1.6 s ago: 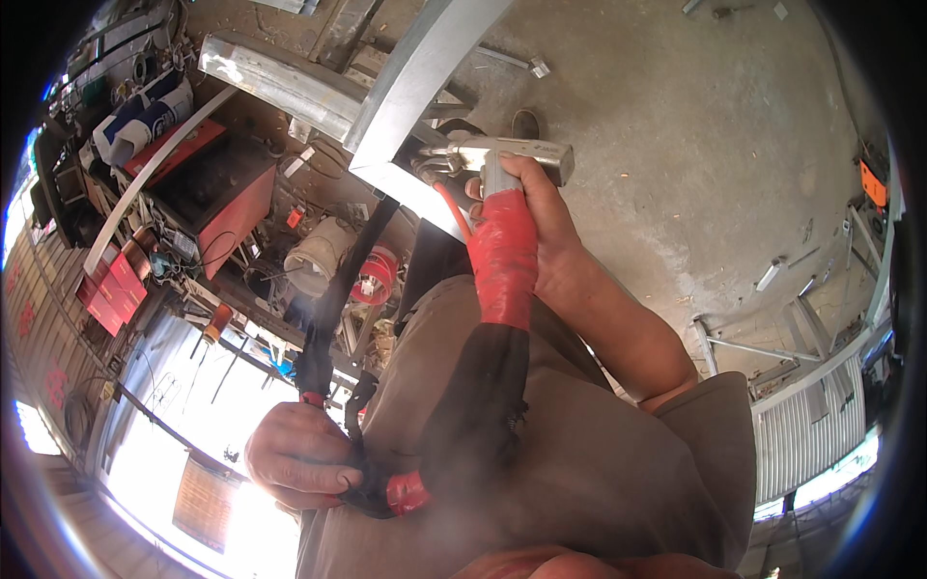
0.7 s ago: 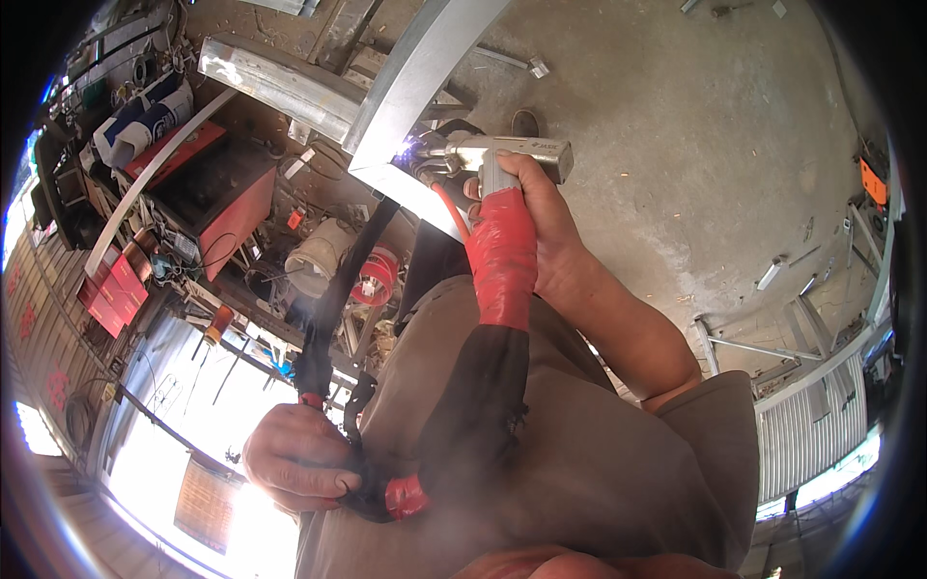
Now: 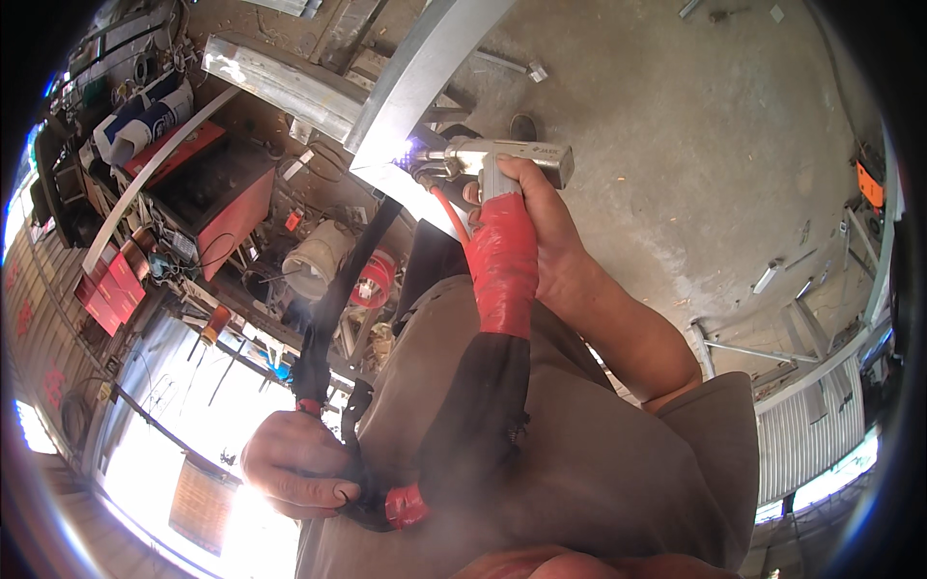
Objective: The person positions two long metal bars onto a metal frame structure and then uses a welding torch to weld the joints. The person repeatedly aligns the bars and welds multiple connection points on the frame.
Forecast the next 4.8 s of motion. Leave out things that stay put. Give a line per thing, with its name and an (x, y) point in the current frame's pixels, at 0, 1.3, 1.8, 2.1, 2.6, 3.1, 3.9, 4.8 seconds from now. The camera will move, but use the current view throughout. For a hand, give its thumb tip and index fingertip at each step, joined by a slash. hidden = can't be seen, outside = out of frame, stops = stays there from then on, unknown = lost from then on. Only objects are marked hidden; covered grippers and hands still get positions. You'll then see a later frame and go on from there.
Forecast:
silver welding torch with red-taped handle and black cable: (501, 177) (478, 207) (503, 244) (561, 304) hidden (396, 214) (371, 209) (373, 206)
left hand: (340, 499)/(346, 494) (335, 519)/(337, 520) (332, 515)/(334, 517) (332, 453)/(340, 442) (468, 492)/(510, 482) (468, 240)/(426, 207) unknown
right hand: (501, 157)/(478, 174) (491, 174)/(467, 195) (530, 210)/(500, 222) (636, 257)/(600, 212) unknown

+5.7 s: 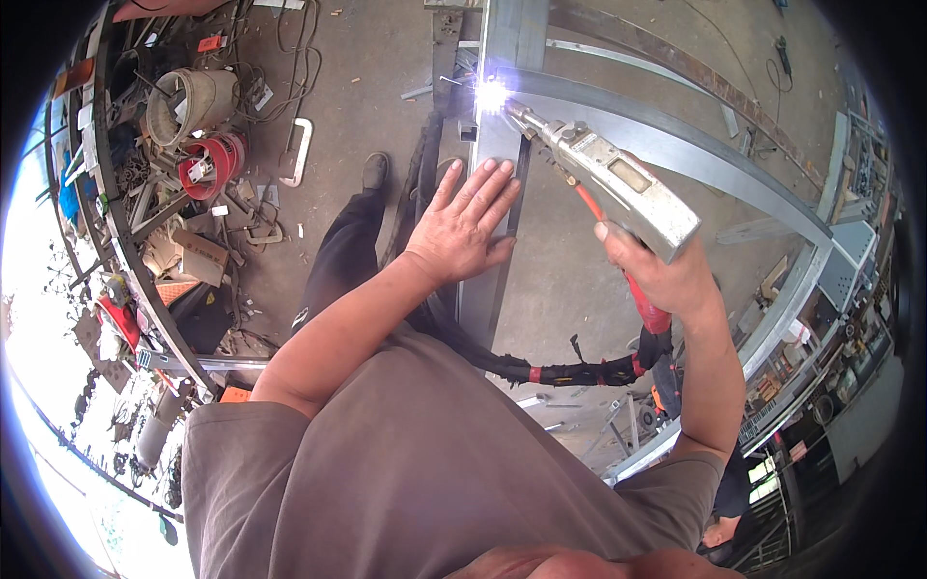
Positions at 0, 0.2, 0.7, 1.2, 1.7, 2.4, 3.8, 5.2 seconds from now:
silver welding torch with red-taped handle and black cable: (626, 185) (627, 189) (631, 197) (637, 206) (639, 216) (634, 214) (628, 211) (633, 229)
right hand: (600, 228)/(605, 195) (602, 233)/(606, 187) (605, 241)/(610, 209) (610, 256)/(614, 208) (613, 263)/(620, 228) (604, 257)/(613, 223) (604, 261)/(612, 195) (605, 270)/(614, 227)

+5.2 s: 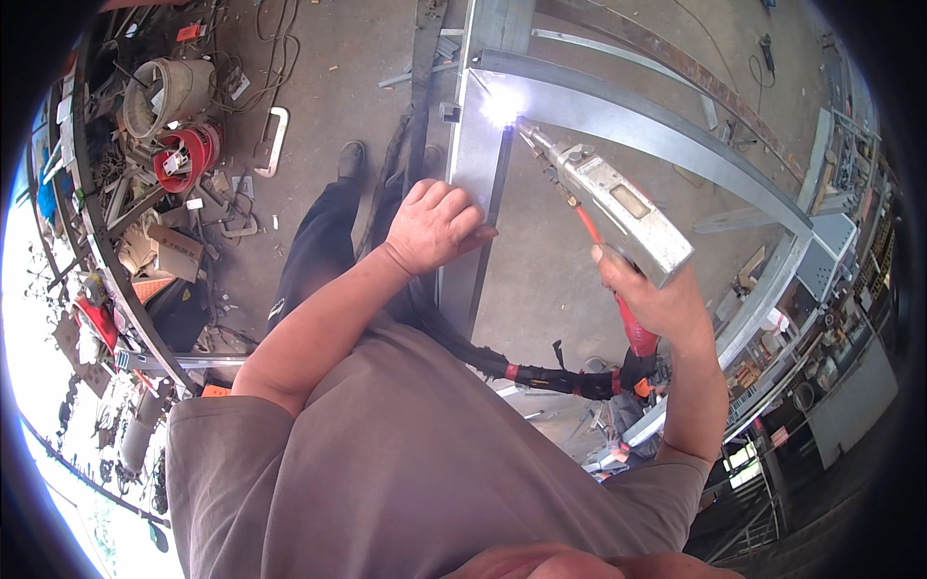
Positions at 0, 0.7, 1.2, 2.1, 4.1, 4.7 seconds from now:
silver welding torch with red-taped handle and black cable: (624, 211) (619, 171) (608, 157) (605, 161) (623, 218) (620, 221)
right hand: (596, 252)/(604, 209) (584, 220)/(592, 198) (574, 207)/(584, 191) (572, 212)/(580, 163) (591, 261)/(602, 232) (589, 265)/(604, 208)

